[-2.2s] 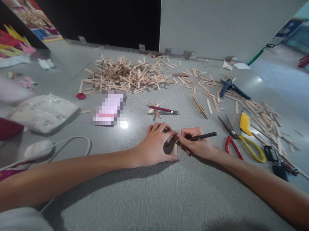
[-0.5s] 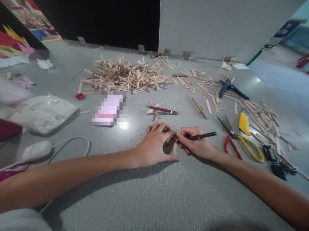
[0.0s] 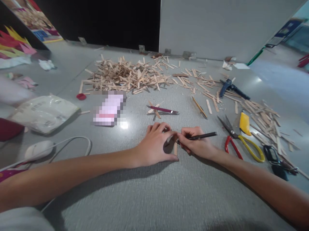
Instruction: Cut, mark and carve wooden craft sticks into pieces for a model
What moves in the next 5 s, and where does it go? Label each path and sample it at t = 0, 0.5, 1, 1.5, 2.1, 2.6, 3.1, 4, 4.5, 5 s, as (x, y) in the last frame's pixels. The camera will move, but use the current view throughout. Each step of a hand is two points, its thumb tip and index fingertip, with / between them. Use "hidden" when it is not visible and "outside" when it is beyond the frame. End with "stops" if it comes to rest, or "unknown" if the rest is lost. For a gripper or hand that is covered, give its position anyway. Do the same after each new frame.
black pen: (198, 137) (198, 137) (197, 137) (197, 137) (197, 137) (197, 139) (197, 138) (210, 129) (178, 117) (176, 120)
left hand: (178, 161)/(178, 137) (178, 161)/(177, 137) (179, 161)/(178, 137) (178, 161)/(178, 136) (178, 161)/(177, 135) (178, 160)/(178, 135) (178, 161)/(178, 135) (175, 158)/(174, 138) (159, 135)/(167, 127) (161, 142)/(175, 139)
right hand: (173, 135)/(184, 145) (173, 135)/(184, 144) (174, 136)/(185, 145) (174, 137)/(185, 146) (175, 138)/(186, 147) (176, 137)/(185, 147) (174, 138)/(185, 147) (185, 119)/(192, 131) (189, 123)/(186, 111) (199, 119)/(187, 115)

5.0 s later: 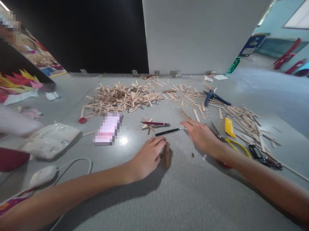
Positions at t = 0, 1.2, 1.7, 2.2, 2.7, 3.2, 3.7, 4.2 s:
yellow and black pencil: (186, 116) (202, 128) (199, 154) (195, 154) (193, 155) (195, 162) (195, 165) (197, 167)
wooden craft stick: (168, 155) (173, 156) (176, 159) stops
left hand: (156, 154)/(168, 150) (150, 180)/(178, 160) (157, 168)/(172, 155) (162, 164)/(172, 157) (166, 164)/(172, 157) (168, 165)/(170, 156) (169, 163)/(171, 153) (168, 162)/(171, 154)
right hand: (188, 128)/(177, 125) (189, 128)/(186, 133) (174, 148)/(179, 156) (172, 148)/(180, 158) (172, 148)/(182, 159) (174, 151)/(183, 161) (175, 153)/(182, 163) (176, 154)/(184, 165)

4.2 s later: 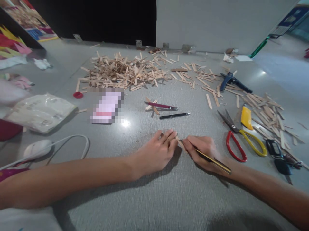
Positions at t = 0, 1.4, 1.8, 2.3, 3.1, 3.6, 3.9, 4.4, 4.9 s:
yellow and black pencil: (209, 158) (209, 122) (211, 123) (210, 123) (205, 141) (209, 141) (212, 141) (211, 142) (209, 142)
wooden craft stick: (182, 144) (180, 143) (180, 143) (180, 143) (173, 126) (180, 131) (178, 133) (185, 142) (185, 142)
left hand: (172, 149)/(175, 140) (166, 149)/(173, 143) (165, 149)/(173, 144) (167, 149)/(174, 145) (169, 147)/(174, 145) (168, 149)/(178, 142) (170, 151)/(178, 145) (172, 155)/(184, 145) (172, 155)/(185, 144)
right hand: (184, 141)/(191, 154) (204, 114)/(196, 128) (209, 114)/(198, 129) (199, 118)/(192, 128) (185, 136)/(181, 140) (186, 131)/(186, 135) (187, 129)/(191, 134) (185, 132)/(192, 147) (186, 132)/(194, 146)

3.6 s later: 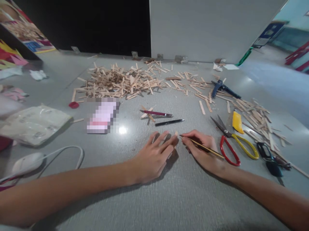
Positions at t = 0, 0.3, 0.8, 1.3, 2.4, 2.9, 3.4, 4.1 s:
yellow and black pencil: (203, 147) (206, 147) (204, 147) (203, 148) (203, 152) (202, 151) (203, 151) (203, 153)
wooden craft stick: (175, 138) (174, 139) (181, 149) stops
left hand: (165, 157)/(174, 149) (167, 158)/(174, 151) (168, 162)/(180, 151) (169, 163)/(181, 151) (169, 159)/(177, 149) (169, 158)/(175, 151) (169, 158)/(176, 151) (169, 157)/(178, 147)
right hand: (181, 138)/(182, 142) (182, 135)/(185, 140) (180, 139)/(187, 154) stops

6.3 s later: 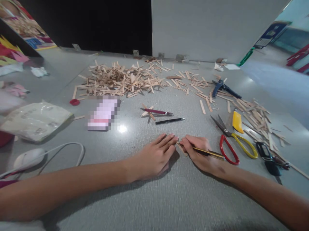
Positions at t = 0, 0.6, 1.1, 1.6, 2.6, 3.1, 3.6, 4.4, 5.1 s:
yellow and black pencil: (202, 151) (203, 152) (204, 153) (205, 152) (208, 155) (205, 149) stops
left hand: (169, 159)/(176, 146) (169, 159)/(176, 146) (170, 158)/(177, 146) (169, 159)/(177, 149) (171, 160)/(176, 149) (171, 163)/(175, 150) stops

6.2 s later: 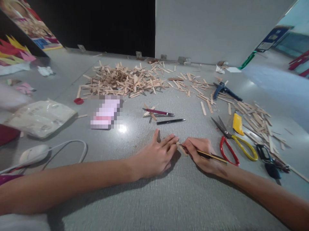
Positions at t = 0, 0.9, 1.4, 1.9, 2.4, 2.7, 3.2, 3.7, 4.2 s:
yellow and black pencil: (204, 153) (207, 154) (211, 154) (208, 148) (214, 147) (211, 150) (203, 148) stops
left hand: (172, 160)/(177, 148) (170, 161)/(176, 149) (169, 161)/(176, 150) (178, 177)/(174, 176) (172, 169)/(180, 160) (172, 166)/(181, 153) (173, 166)/(185, 149) (173, 166)/(184, 149) (173, 167)/(185, 152)
right hand: (184, 141)/(190, 156) (187, 141)/(191, 157) (191, 138)/(189, 152) (188, 135)/(189, 148) (196, 131)/(191, 143) (190, 135)/(190, 149) (182, 138)/(188, 150) (181, 138)/(185, 149) (183, 138)/(192, 151)

